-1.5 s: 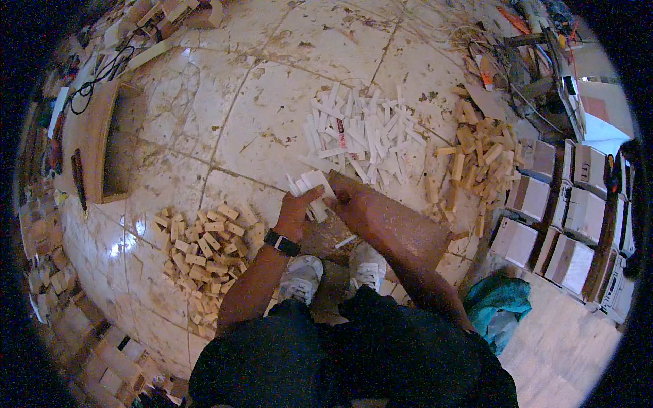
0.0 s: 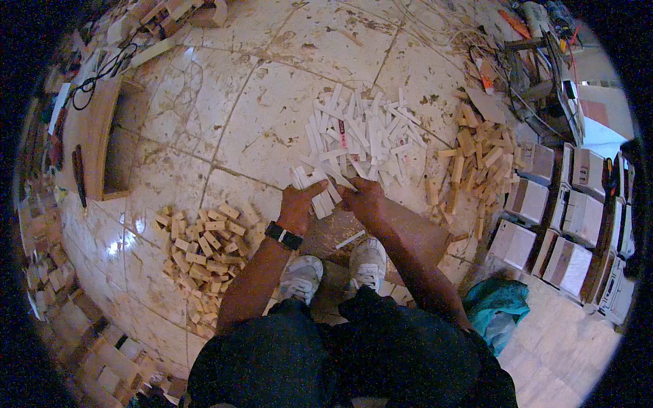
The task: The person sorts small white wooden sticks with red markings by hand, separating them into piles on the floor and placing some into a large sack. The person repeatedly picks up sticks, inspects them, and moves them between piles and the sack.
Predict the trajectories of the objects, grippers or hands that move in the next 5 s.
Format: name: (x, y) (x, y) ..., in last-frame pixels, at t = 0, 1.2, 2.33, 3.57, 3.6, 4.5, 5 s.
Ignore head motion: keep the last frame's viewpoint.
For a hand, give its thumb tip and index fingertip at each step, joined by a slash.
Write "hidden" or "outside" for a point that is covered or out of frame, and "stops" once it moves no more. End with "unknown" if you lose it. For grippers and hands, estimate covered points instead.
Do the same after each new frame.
left hand: (323, 185)/(323, 180) (320, 183)/(320, 177) (316, 177)/(318, 170) (319, 183)/(319, 173) (319, 183)/(319, 172) (307, 173)/(315, 168) (312, 177)/(320, 170)
right hand: (337, 190)/(342, 182) (330, 196)/(334, 178) (362, 161)/(373, 148) (329, 202)/(330, 186) (330, 200)/(329, 187) (366, 162)/(376, 157) (331, 193)/(328, 176)

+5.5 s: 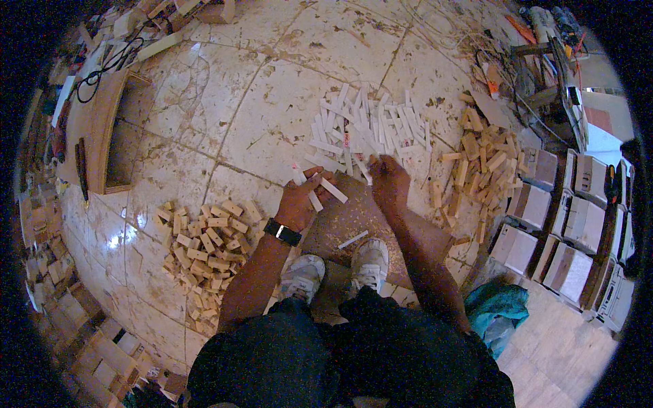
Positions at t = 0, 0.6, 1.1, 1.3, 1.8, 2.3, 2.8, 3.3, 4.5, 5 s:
bundle of white sticks: (310, 188) (313, 183) (310, 183) (312, 187) (312, 178) (323, 186) (329, 197) (355, 228) (345, 239) (349, 238)
few white sticks: hidden (327, 183) (345, 162) hidden hidden hidden hidden hidden hidden hidden
left hand: (318, 176)/(323, 171) (315, 172)/(323, 166) (325, 178)/(328, 171) (314, 172)/(324, 166) (327, 187)/(329, 174) (320, 171)/(333, 171) (334, 179)/(343, 176) (372, 216)/(368, 218) (355, 226)/(351, 232) (358, 229)/(353, 233)
right hand: (368, 166)/(378, 159) (335, 193)/(333, 174) (344, 180)/(348, 183) (384, 160)/(384, 160) (335, 194)/(337, 179) (335, 186)/(339, 181) (441, 219)/(449, 212) (450, 392)/(450, 391) (400, 364)/(403, 363) (398, 367)/(402, 367)

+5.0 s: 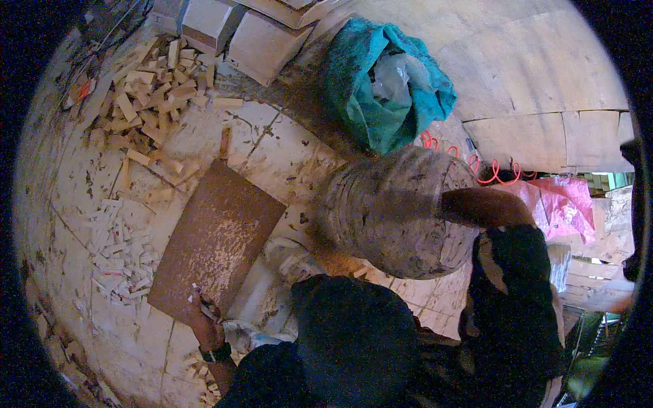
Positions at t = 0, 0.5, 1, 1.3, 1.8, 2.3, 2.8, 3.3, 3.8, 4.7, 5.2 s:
bundle of white sticks: (202, 300) (209, 294) (238, 279) hidden hidden hidden hidden hidden hidden hidden hidden
bundle of red-marked white sticks: hidden hidden (432, 219) (195, 276) (180, 311) (181, 319) (184, 317) (181, 319) (191, 310) (193, 323) (194, 320)
single white stick: hidden hidden hidden hidden hidden hidden hidden hidden (165, 307) (117, 248) (122, 225)
left hand: (193, 292)/(199, 293) (204, 283)/(209, 275) (256, 299)/(264, 256) (204, 308)/(196, 260) (170, 306)/(175, 298) (180, 306)/(173, 299) (176, 308)/(171, 302) (172, 311)/(172, 306) (183, 303)/(180, 297) (175, 315)/(178, 310) (177, 313)/(181, 308)
right hand: (400, 234)/(405, 225) (434, 237)/(443, 228) (429, 261)/(424, 237) (221, 290)/(221, 279) (187, 324)/(192, 312) (162, 317)/(156, 307) (152, 282)/(151, 271) (133, 278)/(139, 265) (157, 310)/(150, 297) (107, 245)/(113, 238) (116, 228)/(118, 222)

